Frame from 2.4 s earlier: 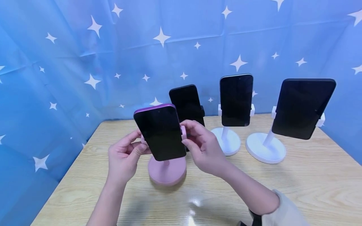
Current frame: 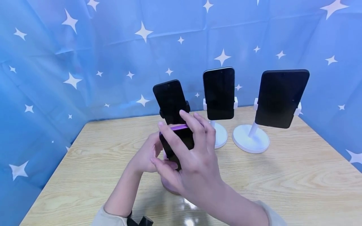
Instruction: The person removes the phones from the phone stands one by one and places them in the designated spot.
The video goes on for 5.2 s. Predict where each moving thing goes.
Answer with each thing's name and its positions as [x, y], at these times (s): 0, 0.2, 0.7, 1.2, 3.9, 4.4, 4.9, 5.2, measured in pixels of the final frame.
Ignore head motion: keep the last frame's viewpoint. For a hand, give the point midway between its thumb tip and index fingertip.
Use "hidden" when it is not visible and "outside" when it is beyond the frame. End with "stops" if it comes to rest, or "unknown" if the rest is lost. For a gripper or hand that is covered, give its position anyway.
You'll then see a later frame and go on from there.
pink phone stand: [169, 184] [169, 181] [169, 181] [168, 181] [180, 167] [167, 158] [146, 145] [139, 138]
purple-edged phone: [179, 142] [174, 143] [171, 143] [170, 144] hidden [224, 175] [220, 184] [219, 188]
left hand: [186, 145] [186, 147] [181, 149] [182, 150] [185, 149] [170, 141] [143, 126] [135, 117]
right hand: [161, 147] [164, 137] [170, 134] [169, 134] unknown

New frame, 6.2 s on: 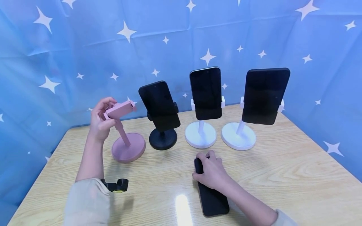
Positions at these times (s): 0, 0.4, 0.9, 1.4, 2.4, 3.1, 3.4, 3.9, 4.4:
left hand: [120, 112] [119, 112] [117, 108] [117, 107] [117, 106] [117, 106] [118, 106] [116, 106] [116, 110]

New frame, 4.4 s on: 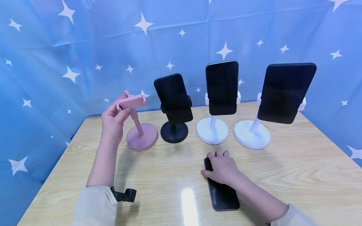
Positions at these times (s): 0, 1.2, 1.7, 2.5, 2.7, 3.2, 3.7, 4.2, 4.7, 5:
black phone stand: [174, 128] [174, 128] [175, 129] [177, 149] [180, 160] [182, 170] stops
black phone: [174, 99] [173, 99] [173, 102] [182, 119] [184, 129] [187, 138] [186, 141] stops
left hand: [131, 102] [170, 104] [170, 107] [174, 127] [174, 139] [177, 149] [176, 151] [176, 152] [176, 152] [176, 148]
right hand: [210, 166] [193, 98] [193, 102] unknown

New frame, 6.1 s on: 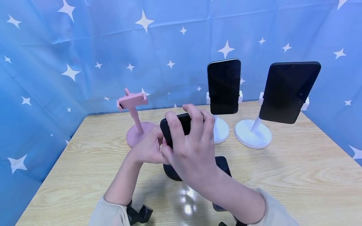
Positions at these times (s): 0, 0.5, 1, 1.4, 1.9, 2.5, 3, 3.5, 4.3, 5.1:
black phone stand: [171, 172] [172, 172] [173, 172] [173, 172] [174, 171] [175, 171] [175, 171] [169, 171] [174, 138] [173, 125]
black phone: [179, 131] [179, 130] [176, 131] [173, 131] [172, 131] [171, 131] [172, 133] [180, 144] [242, 170] [251, 179]
left hand: [184, 149] [183, 149] [183, 149] [182, 149] [184, 148] [184, 146] [184, 150] [185, 147] [181, 125] [183, 106]
right hand: [174, 126] [174, 125] [172, 124] [171, 124] [170, 125] [169, 123] [169, 127] [168, 130] [227, 143] [238, 157]

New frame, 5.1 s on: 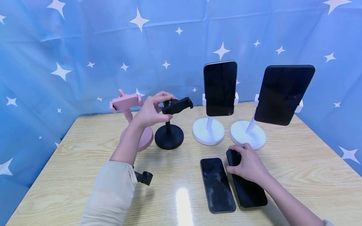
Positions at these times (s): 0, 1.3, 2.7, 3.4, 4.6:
black phone stand: [169, 127] [170, 124] [172, 120] stops
white phone stand: [209, 124] [209, 124] [209, 124] [218, 125] [220, 144]
light-blue-edged phone: [220, 89] [220, 89] [220, 89] [224, 89] [230, 106]
left hand: [179, 108] [173, 104] [176, 119] [213, 98] [206, 120]
right hand: [233, 159] [230, 163] [233, 150] [239, 96] [240, 116]

